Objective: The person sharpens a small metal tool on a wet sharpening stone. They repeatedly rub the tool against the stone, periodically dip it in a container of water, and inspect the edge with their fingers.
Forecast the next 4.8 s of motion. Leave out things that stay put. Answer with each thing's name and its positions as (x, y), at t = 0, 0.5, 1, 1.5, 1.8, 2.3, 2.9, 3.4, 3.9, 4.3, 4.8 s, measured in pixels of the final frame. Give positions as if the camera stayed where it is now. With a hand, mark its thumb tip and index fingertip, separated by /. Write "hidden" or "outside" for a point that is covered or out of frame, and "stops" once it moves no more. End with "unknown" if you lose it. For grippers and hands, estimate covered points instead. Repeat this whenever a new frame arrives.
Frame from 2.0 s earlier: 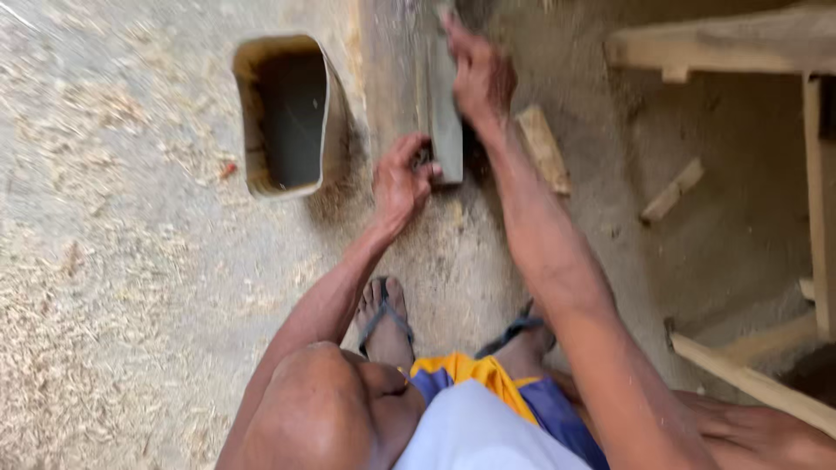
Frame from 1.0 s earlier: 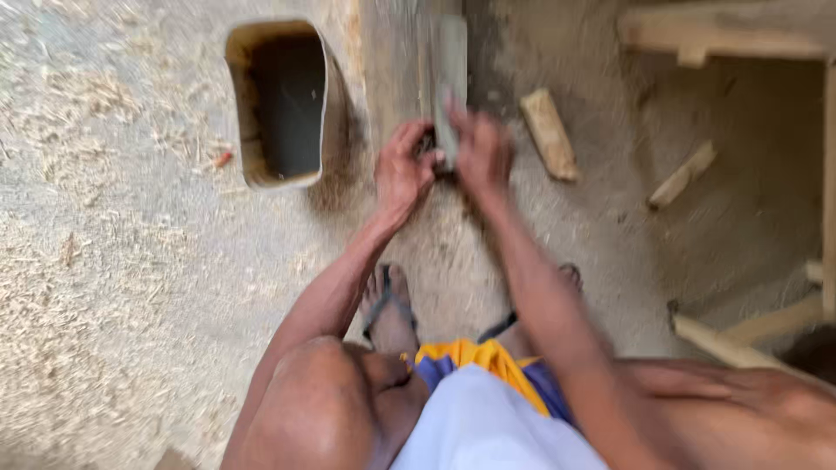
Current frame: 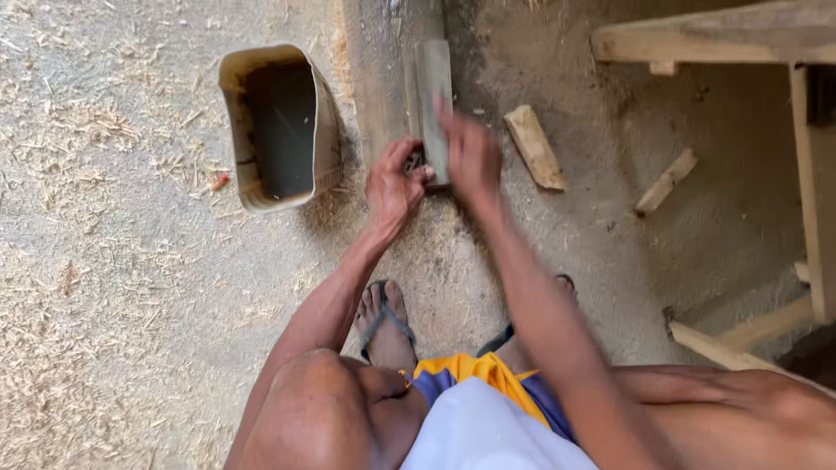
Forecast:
slotted metal planer blade: (440, 112) (444, 150) (441, 59) (435, 61) (434, 29) (445, 133) outside outside (405, 11) (466, 69) (429, 85)
slotted metal planer blade: (415, 163) (414, 159) (415, 158) (414, 160) (413, 159) (416, 158) (399, 194) (317, 258) (311, 92) (353, 82) (410, 69)
left hand: (427, 167)/(420, 140) (427, 169)/(420, 142) (427, 164)/(421, 139) (430, 167)/(422, 137) (426, 170)/(420, 144) (429, 164)/(424, 138) (414, 196)/(402, 171) (315, 249)/(277, 224) (298, 111)/(303, 69) (322, 98)/(325, 88) (412, 73)/(423, 41)
right hand: (453, 118)/(439, 103) (453, 136)/(440, 119) (458, 93)/(442, 73) (452, 93)/(440, 89) (455, 76)/(438, 55) (454, 130)/(445, 114) outside (340, 94)/(341, 94) (384, 33)/(397, 18) (454, 82)/(462, 70) (430, 89)/(417, 88)

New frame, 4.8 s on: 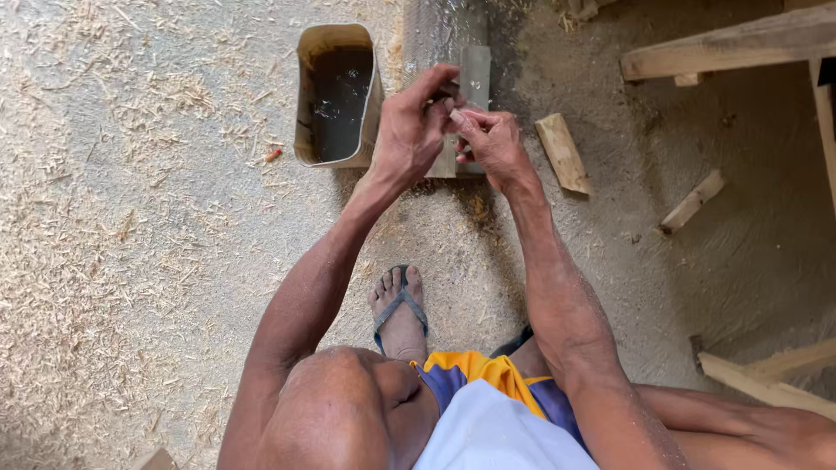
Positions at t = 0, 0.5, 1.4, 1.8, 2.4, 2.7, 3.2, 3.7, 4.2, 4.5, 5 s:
slotted metal planer blade: (458, 115) (458, 139) (454, 142) (463, 139) (487, 150) (484, 86) (481, 76) (488, 129) (478, 94) (472, 76) (480, 80)
slotted metal planer blade: (445, 93) (432, 128) (411, 134) (428, 153) (451, 156) (453, 155) (451, 157) (460, 145) (458, 139) (453, 146) (451, 148)
left hand: (446, 96)/(459, 71) (448, 140)/(443, 103) (426, 139)/(417, 112) (441, 136)/(429, 117) (464, 164)/(457, 138) (463, 166)/(458, 139) (465, 167)/(460, 137) (466, 149)/(461, 121) (468, 145)/(462, 114) (460, 158)/(458, 132) (465, 156)/(461, 128)
right hand: (459, 118)/(448, 117) (467, 138)/(463, 144) (482, 134)/(467, 133) (481, 149)/(480, 133) (488, 162)/(494, 124) (492, 104)/(493, 71) (488, 101)/(488, 65) (494, 129)/(490, 90) (485, 104)/(483, 65) (478, 98)/(472, 56) (483, 103)/(479, 66)

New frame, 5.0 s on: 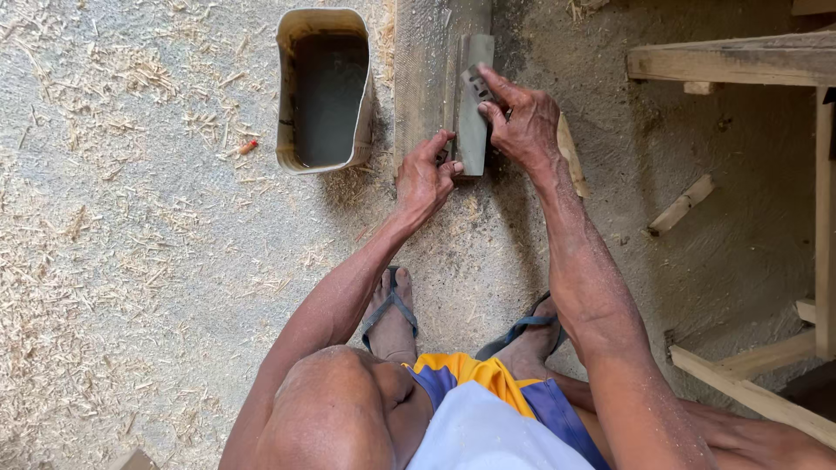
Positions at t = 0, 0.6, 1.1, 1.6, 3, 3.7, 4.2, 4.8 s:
slotted metal planer blade: (478, 86) (481, 42) (474, 145) (476, 105) (481, 75) (479, 104) (480, 51) (477, 111)
slotted metal planer blade: (444, 154) (446, 153) (422, 120) hidden (447, 155) stops
left hand: (459, 163)/(455, 134) (454, 168)/(450, 139) (428, 131)/(431, 95) (324, 89)/(334, 85) (455, 159)/(447, 144) (456, 158)/(447, 142) (457, 160)/(447, 147) (462, 164)/(447, 148)
right hand: (480, 110)/(477, 72) (490, 77)/(492, 41) (483, 141)/(480, 108) (484, 115)/(480, 80) (491, 92)/(489, 58) (489, 107)/(485, 76) (485, 78)/(478, 48) (491, 117)/(481, 86)

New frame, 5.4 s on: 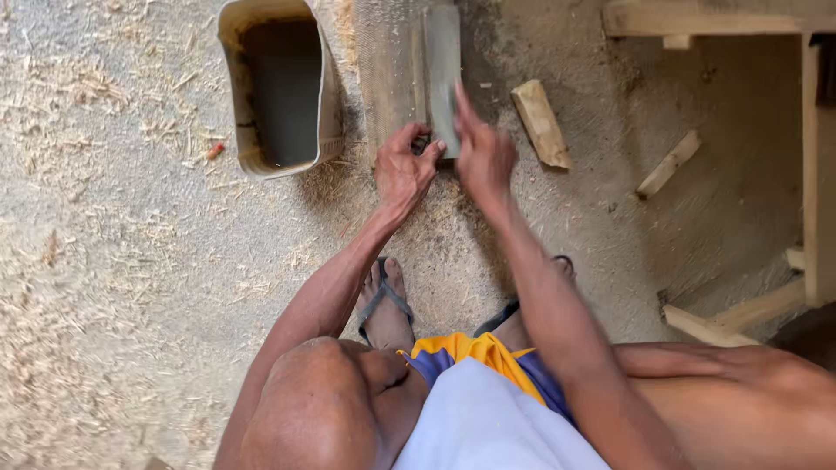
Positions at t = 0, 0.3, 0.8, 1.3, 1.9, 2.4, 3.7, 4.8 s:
slotted metal planer blade: (456, 104) (452, 39) (453, 118) (452, 16) (454, 118) (452, 21) (454, 119) (454, 116)
left hand: (440, 147)/(428, 135) (434, 147)/(424, 134) (437, 143)/(427, 130) (436, 144)/(428, 133) (435, 141)/(425, 125) (436, 142)/(427, 138) (436, 143)/(427, 131) (425, 123)/(429, 122)
right hand: (470, 104)/(464, 69) (465, 66)/(459, 32) (462, 116)/(454, 79) (463, 61)/(454, 23) (461, 114)/(458, 75) (462, 58)/(451, 27) (459, 113)/(456, 86) (468, 107)/(460, 108)

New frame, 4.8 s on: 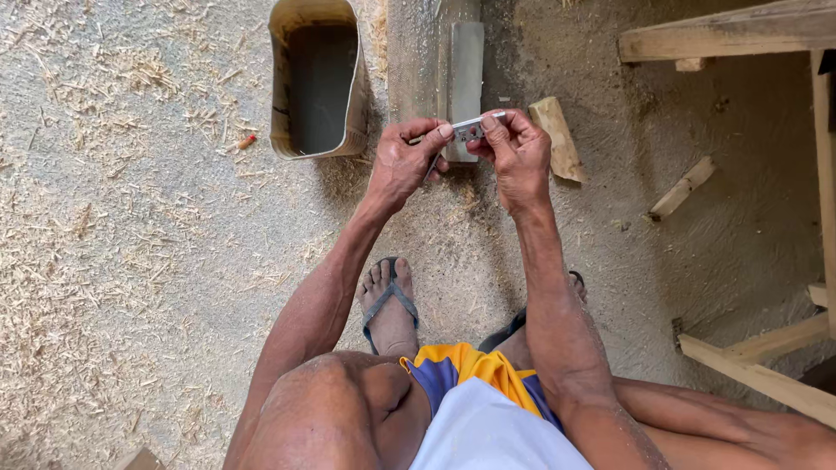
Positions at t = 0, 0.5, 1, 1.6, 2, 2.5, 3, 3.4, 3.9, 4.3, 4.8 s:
slotted metal planer blade: (475, 127) (484, 133) (486, 138) (469, 138) (470, 131) (471, 47) (469, 138) (470, 120) (475, 31) (469, 27) (470, 141)
slotted metal planer blade: (428, 159) (441, 178) (392, 126) (443, 74) (479, 38) (458, 75) (443, 149) stops
left hand: (448, 131)/(452, 132) (456, 145)/(464, 137) (395, 99)/(397, 75) (323, 87)/(325, 53) (470, 37)/(497, 10) (457, 84)/(466, 59) (455, 155)/(447, 136) stops
right hand: (490, 117)/(482, 119) (498, 123)/(494, 113) (479, 141)/(487, 113) (475, 126)/(472, 102) (484, 101)/(476, 94) (479, 99)/(473, 85) (477, 136)/(467, 116) (485, 111)/(468, 93) (485, 77)/(474, 65) (484, 68)/(466, 54) (483, 113)/(467, 100)

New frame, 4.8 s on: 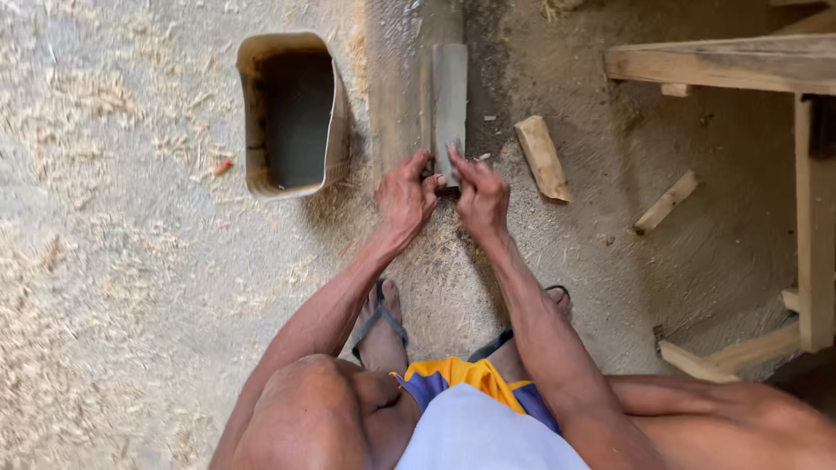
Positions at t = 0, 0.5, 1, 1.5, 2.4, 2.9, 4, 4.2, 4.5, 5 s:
slotted metal planer blade: (455, 159) (455, 60) (454, 85) (451, 145) (453, 129) (450, 146) (315, 87) (336, 81) (368, 71) (419, 56)
slotted metal planer blade: (427, 170) (428, 171) (426, 170) (428, 170) (406, 133) hidden (416, 196) (413, 203) (394, 242) hidden
left hand: (440, 177)/(432, 159) (439, 176)/(434, 158) (436, 176)/(433, 157) (439, 177)/(432, 160) (431, 142)/(419, 106) (428, 164)/(425, 155) (420, 186)/(413, 157) (419, 191)/(415, 166) (405, 211)/(405, 182) (290, 77)/(287, 35)
right hand: (467, 132)/(450, 118) (468, 103)/(454, 83) (468, 102)/(451, 86) (467, 134)/(448, 123) (483, 103)/(459, 118) (498, 117)/(448, 140) (343, 89)/(324, 83) (345, 106)/(340, 102) (332, 109)/(332, 107) (395, 68)/(408, 55)

